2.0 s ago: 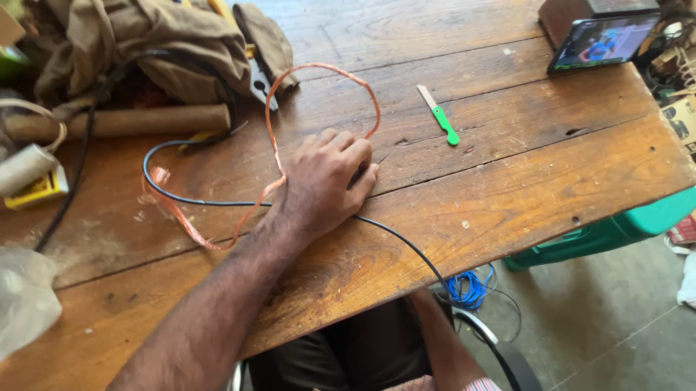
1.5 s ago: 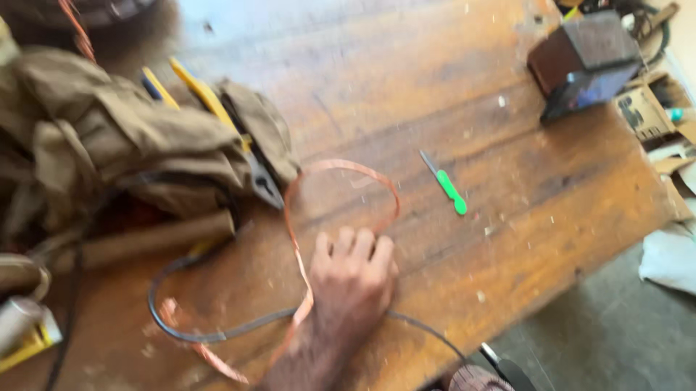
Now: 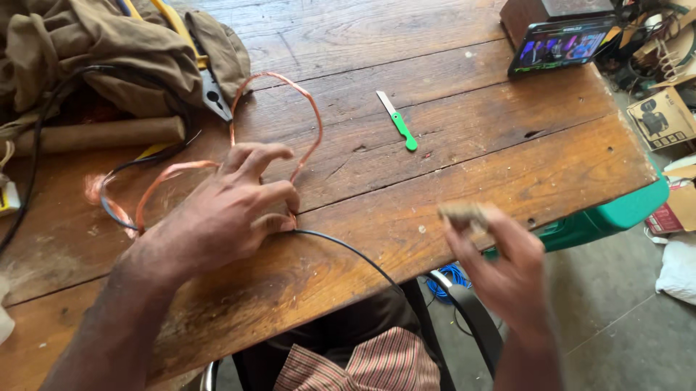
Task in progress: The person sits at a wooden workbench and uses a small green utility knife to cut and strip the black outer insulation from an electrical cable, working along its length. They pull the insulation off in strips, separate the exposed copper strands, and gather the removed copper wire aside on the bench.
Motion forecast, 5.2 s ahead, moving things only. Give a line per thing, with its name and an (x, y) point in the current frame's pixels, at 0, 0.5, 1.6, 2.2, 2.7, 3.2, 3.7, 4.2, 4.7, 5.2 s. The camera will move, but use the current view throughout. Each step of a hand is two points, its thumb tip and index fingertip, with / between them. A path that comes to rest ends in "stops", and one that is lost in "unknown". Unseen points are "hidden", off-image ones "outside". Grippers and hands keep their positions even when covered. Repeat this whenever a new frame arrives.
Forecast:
green utility knife: (398, 122) (398, 122) (380, 95) (259, 203) (352, 121) (327, 107) (341, 145) (319, 129) (312, 132) (307, 127)
black cable with exposed copper strands: (296, 229) (321, 194) (288, 118) (285, 118) (287, 123) (289, 120) (287, 126) (283, 129) (283, 130) (279, 133)
left hand: (292, 228)/(295, 212) (294, 192)/(300, 179) (278, 121)/(280, 109) (275, 116)/(274, 106) (279, 118)/(276, 113) (277, 118)/(276, 116) (269, 122)/(272, 123) (261, 123)/(265, 124) (256, 127)/(264, 124) (260, 131)/(264, 130)
right hand: (451, 236)/(454, 215) (400, 132)/(415, 118) (387, 102)/(390, 88) (261, 237)/(242, 190) (341, 122)/(332, 112) (320, 112)/(318, 103) (330, 143)/(329, 125) (306, 130)/(303, 121) (298, 129)/(299, 125) (295, 131)/(301, 124)

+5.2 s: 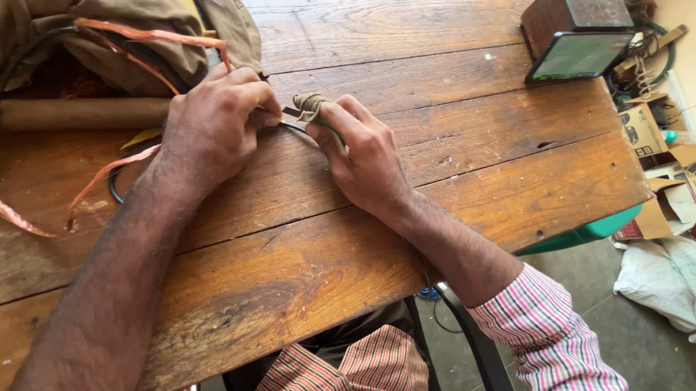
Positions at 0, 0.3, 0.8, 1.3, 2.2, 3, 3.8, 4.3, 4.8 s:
green utility knife: (320, 122) (327, 115) (318, 125) (318, 134) (317, 139) (317, 139) (318, 139) (317, 145) (318, 147)
right hand: (308, 125)/(314, 117) (309, 114)/(314, 102) (303, 131)/(318, 120) (304, 135)/(319, 127) (308, 142)/(315, 132) (305, 141)/(314, 132) (307, 141)/(314, 130) (307, 145)/(316, 137) (306, 146)/(316, 136)

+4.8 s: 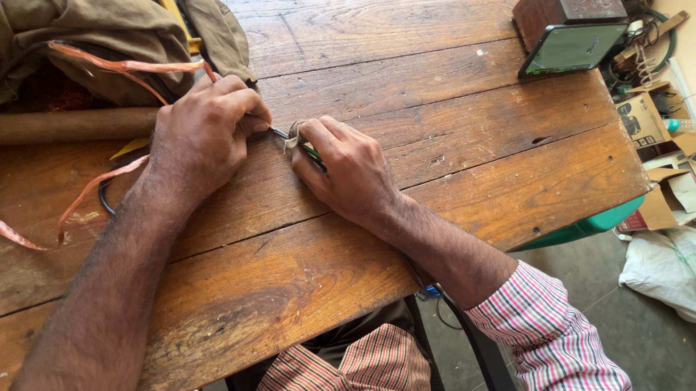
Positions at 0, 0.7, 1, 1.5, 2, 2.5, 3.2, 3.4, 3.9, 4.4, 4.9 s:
green utility knife: (308, 151) (307, 152) (307, 151) (316, 149) (317, 146) (313, 141) (313, 144) (317, 146) (320, 152) (319, 162) (323, 180)
left hand: (253, 123)/(259, 120) (248, 123)/(257, 120) (246, 122)/(257, 119) (253, 121)/(257, 121) (251, 114)/(257, 115) (247, 115)/(255, 114) (257, 105)/(257, 109) (254, 105)/(254, 104) (252, 119)/(252, 118) stops
right hand: (295, 150)/(305, 140) (293, 150)/(303, 140) (293, 150)/(303, 140) (300, 145)/(310, 136) (300, 138)/(305, 128) (296, 137)/(295, 128) (301, 143)/(301, 134) (303, 144)/(304, 135) (305, 150)/(306, 138) (306, 161)/(308, 149) (309, 179)/(310, 164)

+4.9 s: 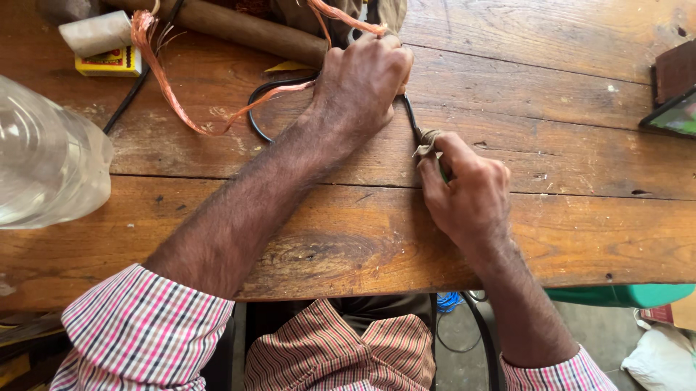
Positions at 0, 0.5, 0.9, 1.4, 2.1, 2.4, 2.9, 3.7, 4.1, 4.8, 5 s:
green utility knife: (439, 163) (444, 182) (444, 185) (445, 187) (449, 191) (456, 203) (460, 210) (457, 224) (463, 238) (503, 208) (518, 164)
left hand: (386, 87)/(391, 82) (389, 86)/(392, 80) (393, 81)/(392, 77) (396, 75)/(396, 72) (390, 68)/(396, 62) (386, 67)/(392, 64) (388, 81)/(393, 73) (388, 80)/(397, 63) (393, 76)/(391, 78) stops
right hand: (426, 157)/(432, 144) (429, 169)/(435, 162) (430, 169)/(434, 165) (433, 172)/(435, 168) (436, 176)/(439, 171) (440, 187)/(444, 178) (442, 199)/(450, 187) (441, 214)/(444, 202) (446, 229)/(449, 216) (488, 195)/(495, 176) (484, 150)/(509, 123)

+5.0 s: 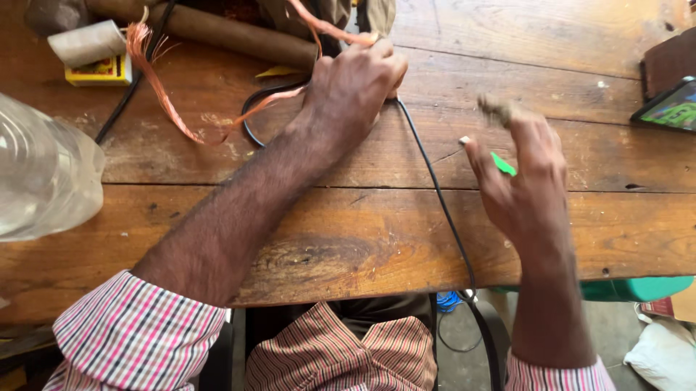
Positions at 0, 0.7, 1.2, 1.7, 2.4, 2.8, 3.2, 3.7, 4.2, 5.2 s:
black cable with exposed copper strands: (402, 106) (422, 66) (461, 43) (424, 88) (394, 76) (388, 85) (385, 102) (360, 129) (369, 169) (375, 216)
left hand: (384, 78)/(383, 81) (429, 74)/(433, 70) (443, 73)/(445, 36) (413, 12)/(385, 67) outside/(344, 35) outside/(352, 39) outside/(337, 37) outside outside/(316, 2) outside
right hand: (476, 148)/(500, 119) (430, 48)/(434, 14) (477, 34)/(471, 14) (493, 81)/(453, 62) (410, 113)/(380, 127) (399, 117)/(371, 138) (382, 146)/(373, 153) (342, 270)/(345, 243) (371, 335)/(363, 310) outside/(375, 386)

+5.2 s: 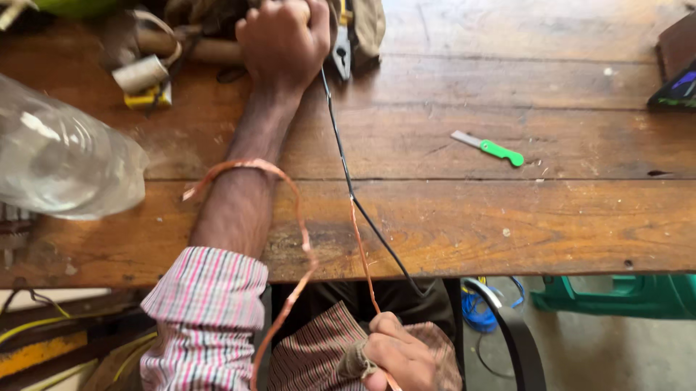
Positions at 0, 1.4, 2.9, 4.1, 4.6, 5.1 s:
black cable with exposed copper strands: (352, 197) (398, 92) (401, 100) (391, 101) (444, 173) (444, 160)
left hand: outside/(305, 14) (389, 106)/(393, 105) (393, 104)/(387, 98) (378, 83)/(383, 110) (364, 103)/(356, 143) (424, 195)/(405, 161)
right hand: (366, 372)/(359, 358) (451, 129)/(451, 95) (442, 103)/(456, 78) (471, 174)/(495, 131) (440, 190)/(493, 148) (442, 172)/(512, 118)

